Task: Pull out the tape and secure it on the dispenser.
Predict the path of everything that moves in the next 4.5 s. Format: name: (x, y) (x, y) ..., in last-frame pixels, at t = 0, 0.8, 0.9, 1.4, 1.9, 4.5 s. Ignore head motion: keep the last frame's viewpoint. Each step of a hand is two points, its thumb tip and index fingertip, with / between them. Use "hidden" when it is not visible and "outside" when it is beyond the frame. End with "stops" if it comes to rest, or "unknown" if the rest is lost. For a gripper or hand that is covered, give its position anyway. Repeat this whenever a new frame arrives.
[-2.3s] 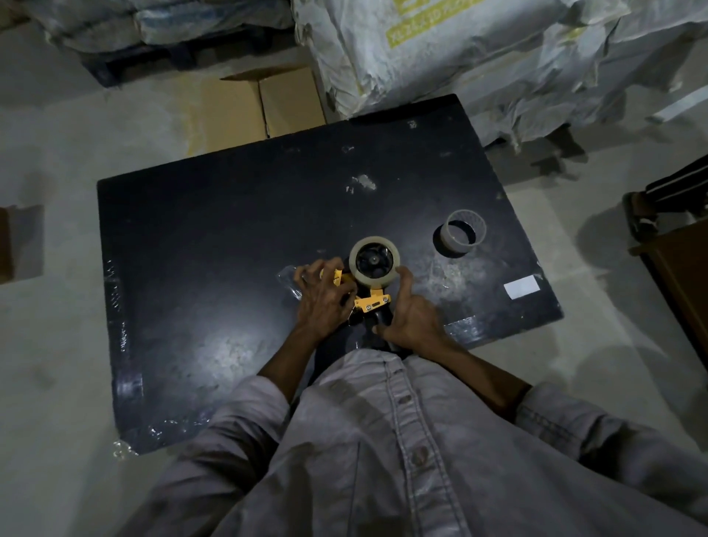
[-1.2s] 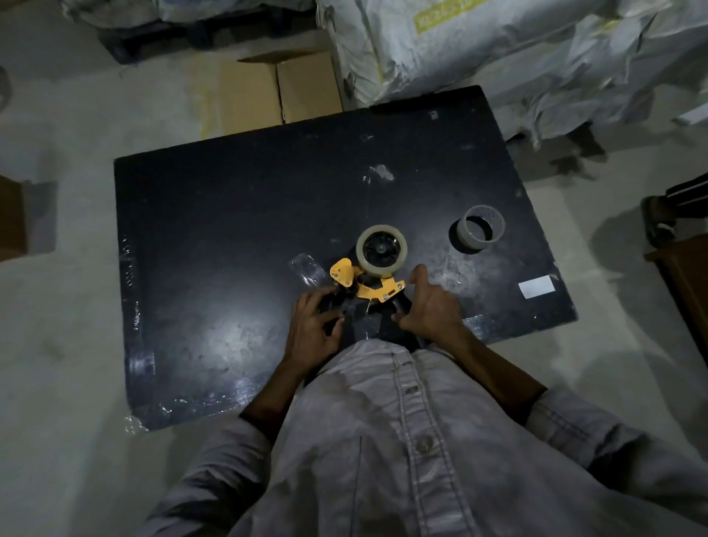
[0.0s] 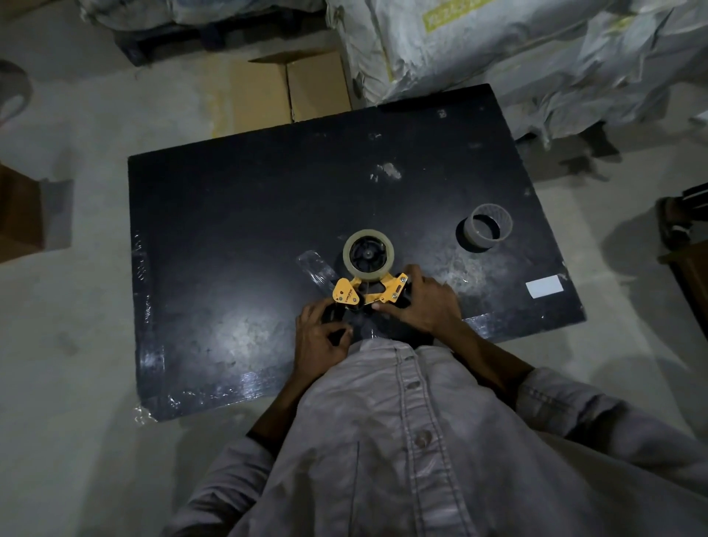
yellow tape dispenser with clear tape roll: (371, 273) (369, 272) (369, 272) (370, 272) (370, 273) (402, 283)
left hand: (349, 329)/(351, 323) (346, 306)/(352, 311) (345, 308)/(349, 309) (349, 312)/(351, 310) (337, 310)/(353, 313) (301, 315)/(305, 319)
right hand: (375, 296)/(406, 271) (406, 265)/(410, 269) (403, 265)/(407, 271) (407, 269)/(408, 278) (412, 271)/(414, 284) (420, 283)/(427, 327)

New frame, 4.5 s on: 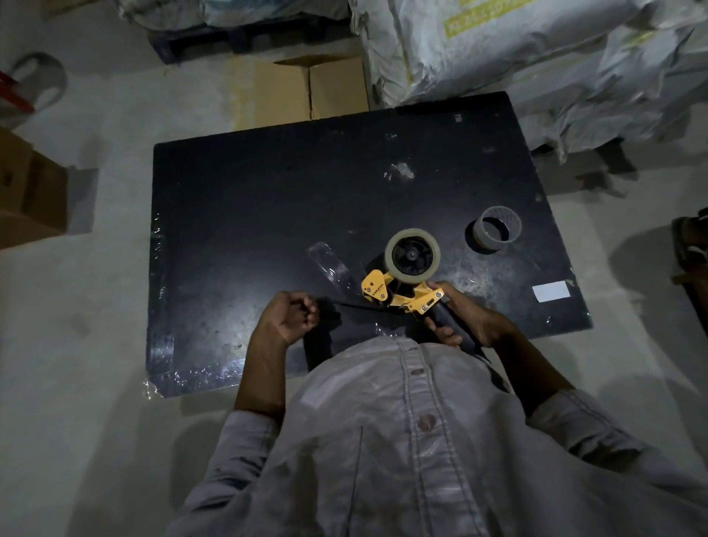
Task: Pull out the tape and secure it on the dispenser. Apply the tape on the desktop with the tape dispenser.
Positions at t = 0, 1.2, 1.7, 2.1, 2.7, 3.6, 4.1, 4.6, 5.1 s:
yellow tape dispenser with clear tape roll: (409, 277) (401, 289) (401, 290) (410, 299) (467, 345) (520, 386) (525, 396) (522, 411) (514, 404)
left hand: (309, 303)/(312, 306) (340, 239)/(321, 230) (341, 286)/(357, 255) (350, 290)/(356, 248) (394, 344)/(398, 300) (423, 377)/(430, 327) (423, 385)/(427, 334) (423, 382)/(447, 336) (423, 383)/(441, 338)
right hand: (426, 278)/(431, 322) (417, 304)/(425, 326) (422, 303)/(427, 327) (434, 313)/(435, 332) (500, 360)/(498, 383) (546, 410)/(536, 435) (541, 410)/(540, 448) (547, 435)/(542, 446) unknown

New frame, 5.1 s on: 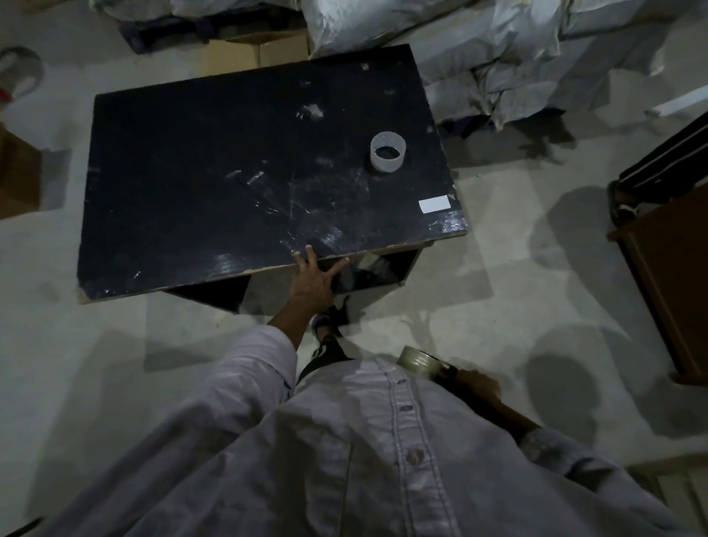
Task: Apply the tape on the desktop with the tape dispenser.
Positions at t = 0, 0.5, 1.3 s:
yellow tape dispenser with clear tape roll: (391, 292) (376, 280) (320, 185)
left hand: (329, 292)/(344, 252) (304, 296)/(296, 258) (278, 246)/(254, 203)

